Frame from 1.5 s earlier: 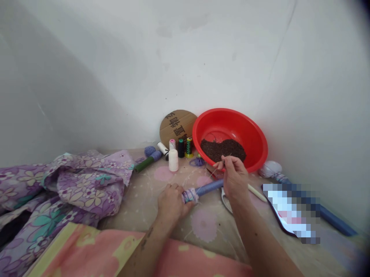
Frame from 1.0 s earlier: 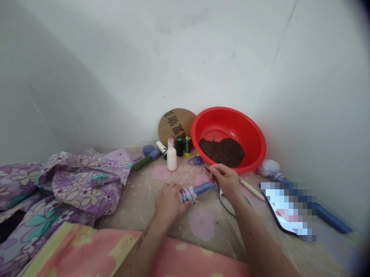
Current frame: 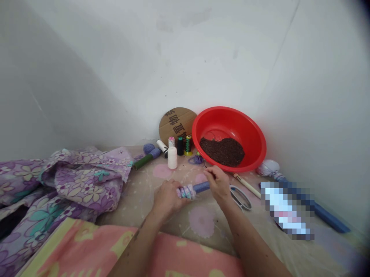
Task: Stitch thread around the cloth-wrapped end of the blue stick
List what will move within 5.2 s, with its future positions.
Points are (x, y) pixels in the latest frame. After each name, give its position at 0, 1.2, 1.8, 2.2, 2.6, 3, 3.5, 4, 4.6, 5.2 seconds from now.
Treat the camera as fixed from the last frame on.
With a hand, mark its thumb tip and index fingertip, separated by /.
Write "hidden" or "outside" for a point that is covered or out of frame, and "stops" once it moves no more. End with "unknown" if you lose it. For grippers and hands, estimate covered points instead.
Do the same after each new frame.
blue stick with floral cloth-wrapped end: (194, 190) (192, 183) (191, 183) (191, 183) (192, 183) (191, 183) (191, 183) (193, 185) stops
needle with white thread: (204, 170) (189, 196) (203, 211) (212, 213) (192, 195) (193, 213) (191, 245) (195, 188) (195, 184) (207, 173)
left hand: (187, 199)/(181, 189) (182, 194)/(178, 185) (181, 194)/(177, 185) (181, 194)/(177, 185) (181, 195)/(178, 184) (180, 194)/(177, 184) (180, 195)/(178, 185) (186, 197)/(179, 186) stops
right hand: (206, 172)/(204, 174) (191, 204)/(189, 206) (206, 215)/(207, 216) (213, 214)/(213, 214) (196, 200)/(197, 204) (197, 219)/(197, 219) (195, 253)/(197, 244) (199, 188)/(198, 189) (198, 183)/(197, 186) (210, 177)/(206, 170)

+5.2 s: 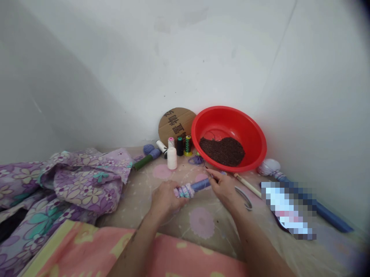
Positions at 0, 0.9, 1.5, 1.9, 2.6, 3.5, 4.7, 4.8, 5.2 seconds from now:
needle with white thread: (207, 173) (225, 170) (190, 189) (194, 183) (201, 178) (203, 179) (199, 194) (198, 195) (201, 197)
right hand: (210, 177)/(206, 170) (230, 169)/(225, 167) (192, 192)/(191, 190) (196, 185)/(196, 187) (203, 179)/(203, 182) (204, 181)/(205, 186) (201, 197)/(202, 198) (200, 199)/(201, 199) (205, 200)/(204, 201)

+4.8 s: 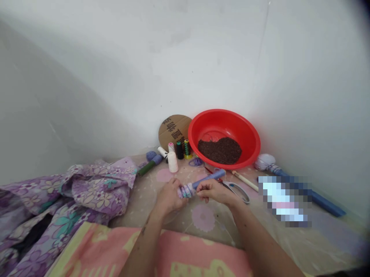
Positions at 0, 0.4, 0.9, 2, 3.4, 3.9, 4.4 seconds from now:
needle with white thread: (195, 192) (196, 192) (191, 205) stops
left hand: (186, 199)/(182, 188) (185, 200)/(181, 188) (182, 208)/(178, 197) stops
right hand: (197, 195)/(199, 195) (199, 194)/(199, 195) (195, 208)/(192, 206) (193, 211)/(188, 203) (194, 214)/(188, 206) (194, 210)/(189, 209) (192, 209)/(191, 213)

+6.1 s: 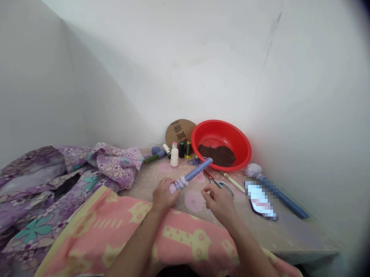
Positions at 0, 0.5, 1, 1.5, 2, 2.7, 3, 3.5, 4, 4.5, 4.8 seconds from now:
blue stick with floral cloth-wrapped end: (187, 178) (187, 178) (186, 178) (184, 181) (183, 188) (188, 186) stops
needle with white thread: (201, 192) (201, 204) (194, 200) (181, 180) (181, 180) (184, 169) (202, 151) (197, 165) (182, 191) (194, 172) (213, 158)
right hand: (205, 192)/(204, 195) (207, 205)/(207, 209) (199, 200)/(201, 204) (185, 182)/(181, 182) (184, 181)/(184, 182) (185, 165)/(185, 169) (207, 147)/(205, 149) (200, 167)/(198, 166) (185, 191)/(186, 191) (196, 172)/(195, 176) (217, 158)/(216, 159)

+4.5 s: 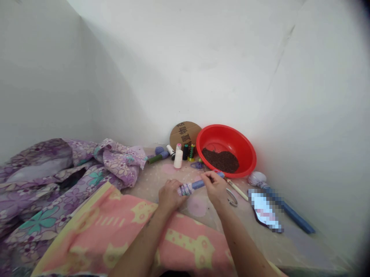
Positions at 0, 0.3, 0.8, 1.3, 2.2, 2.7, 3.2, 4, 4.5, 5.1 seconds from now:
needle with white thread: (201, 175) (222, 163) (194, 189) (195, 182) (198, 190) (187, 191) (202, 181) (214, 183) (192, 192) (191, 195)
right hand: (204, 175)/(202, 179) (227, 163)/(225, 164) (196, 189)/(196, 193) (197, 183)/(197, 189) (201, 190)/(200, 194) (189, 193)/(188, 197) (204, 181)/(203, 186) (217, 185)/(215, 187) (195, 194)/(191, 191) (194, 200)/(189, 194)

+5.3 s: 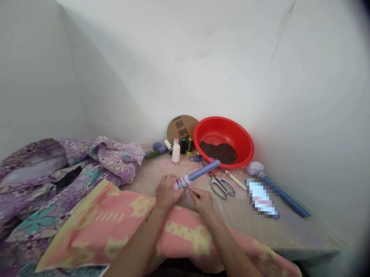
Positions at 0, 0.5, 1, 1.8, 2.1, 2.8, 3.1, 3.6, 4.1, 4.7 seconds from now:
needle with white thread: (188, 187) (188, 188) (189, 188) (188, 188) (188, 188) (189, 188) (188, 188) (189, 187) (187, 185) (192, 179)
right hand: (191, 192)/(187, 187) (191, 192)/(187, 188) (191, 190)/(187, 190) (190, 190)/(186, 191) (191, 191)/(186, 190) (190, 191)/(187, 192) (189, 190)/(188, 192) (190, 189)/(189, 188) (189, 187)/(188, 186) (196, 181)/(193, 180)

